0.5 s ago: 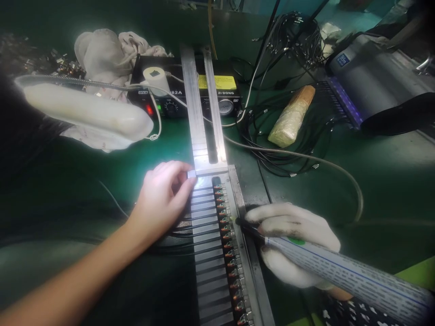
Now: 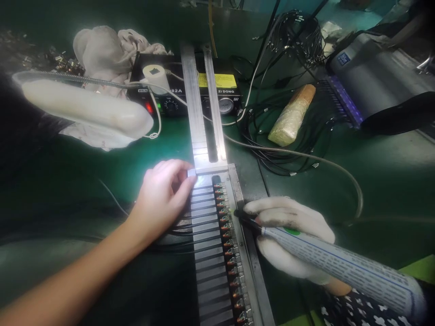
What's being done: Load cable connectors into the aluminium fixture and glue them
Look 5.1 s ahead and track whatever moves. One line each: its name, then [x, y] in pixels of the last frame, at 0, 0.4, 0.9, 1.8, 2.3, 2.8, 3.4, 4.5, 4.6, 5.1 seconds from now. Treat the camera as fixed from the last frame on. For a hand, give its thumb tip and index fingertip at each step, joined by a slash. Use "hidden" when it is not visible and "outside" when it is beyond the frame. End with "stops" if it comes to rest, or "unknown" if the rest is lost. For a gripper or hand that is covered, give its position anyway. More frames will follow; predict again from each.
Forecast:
glue dispensing syringe: [338, 264] [354, 289] [351, 287] [349, 281] [357, 305] [359, 305] [361, 305] [365, 319] stops
right hand: [257, 235]/[258, 229] [264, 252]/[263, 245] [260, 257]/[263, 246] [261, 246]/[261, 239] [266, 263]/[263, 255] [269, 262]/[266, 256] [270, 260]/[266, 258] [271, 272]/[268, 265] [272, 271]/[268, 264] [275, 271]/[271, 269]

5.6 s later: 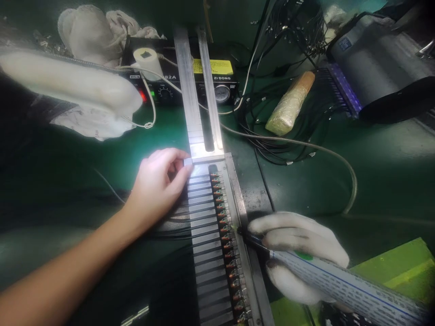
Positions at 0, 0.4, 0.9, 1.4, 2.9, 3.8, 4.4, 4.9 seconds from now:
glue dispensing syringe: [349, 288] [347, 284] [362, 304] [352, 302] [366, 322] [358, 321] [357, 320] [357, 314]
right hand: [270, 252]/[265, 252] [267, 249]/[263, 246] [278, 260]/[275, 255] [275, 264]/[267, 260] [284, 276]/[276, 276] [282, 281]/[273, 278] [282, 281]/[274, 278] [282, 275]/[272, 274]

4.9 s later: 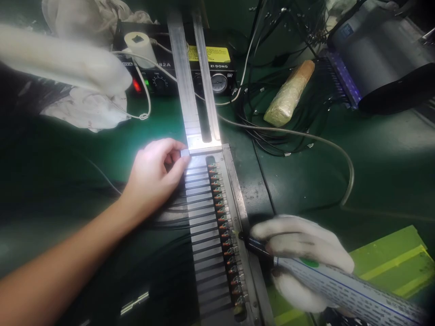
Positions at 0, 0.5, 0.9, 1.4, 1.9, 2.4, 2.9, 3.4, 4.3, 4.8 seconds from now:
glue dispensing syringe: [348, 291] [345, 287] [364, 308] [358, 313] [360, 316] [358, 310] outside outside outside outside
right hand: [277, 259]/[267, 257] [272, 256]/[266, 252] [287, 270]/[279, 266] [276, 271]/[269, 268] [279, 275]/[273, 274] [279, 271]/[272, 270] [295, 299]/[282, 285] [281, 288]/[274, 284] [282, 288]/[275, 287] [288, 297]/[281, 293]

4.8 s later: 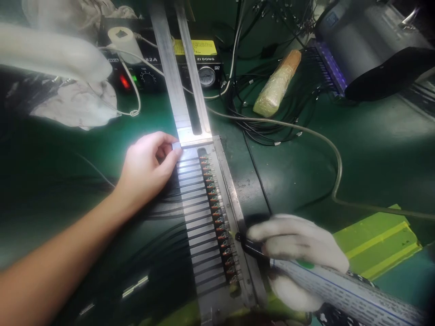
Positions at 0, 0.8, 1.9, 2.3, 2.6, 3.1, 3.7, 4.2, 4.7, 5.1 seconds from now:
glue dispensing syringe: [344, 291] [428, 257] outside outside outside outside hidden outside outside hidden
left hand: [180, 151]/[177, 149] [185, 247]/[183, 250] [159, 316]/[170, 325] [211, 325]/outside outside outside outside outside [209, 321]/outside outside
right hand: [271, 266]/[264, 262] [347, 235]/[336, 228] [258, 303]/[280, 292] [261, 307]/[285, 301] [261, 313]/[284, 303] [261, 317]/[278, 303] outside outside/[283, 311] outside/[280, 317] outside

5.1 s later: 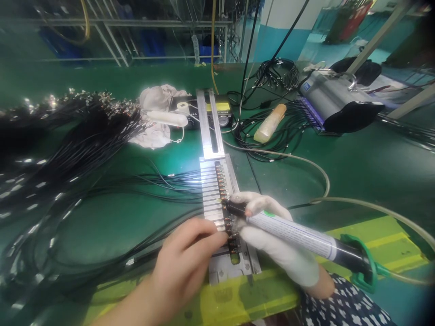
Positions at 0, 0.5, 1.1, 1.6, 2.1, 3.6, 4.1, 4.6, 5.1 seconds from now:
glue dispensing syringe: [301, 235] [302, 239] [312, 208] [309, 205] [306, 202] [275, 208] [277, 207] [280, 212] [281, 211]
left hand: [207, 242]/[230, 242] [210, 231]/[220, 230] [211, 214]/[216, 217] [209, 216]/[216, 215] [213, 214]/[219, 215] unknown
right hand: [241, 231]/[249, 221] [243, 225]/[250, 218] [267, 198]/[267, 194] [266, 200]/[266, 195] [263, 198]/[263, 195] [249, 215]/[245, 210] [252, 215]/[245, 207] [253, 217]/[249, 214] [252, 217]/[249, 214]

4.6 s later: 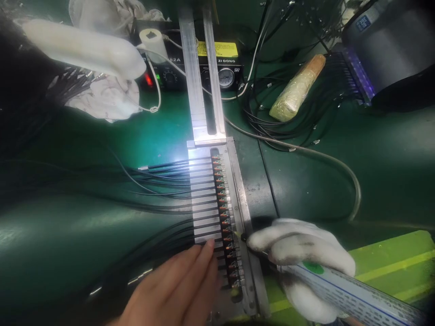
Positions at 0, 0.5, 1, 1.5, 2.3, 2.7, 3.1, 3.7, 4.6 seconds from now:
glue dispensing syringe: [348, 295] [347, 293] [347, 291] [348, 289] [351, 293] [348, 288] [353, 289] [387, 318] outside
right hand: [282, 281]/[272, 269] [278, 279]/[272, 268] [278, 274]/[270, 263] [297, 312]/[273, 264] [284, 293]/[270, 264] [282, 298]/[270, 262] [281, 279]/[272, 262] [277, 273]/[276, 272] [278, 291]/[277, 279]

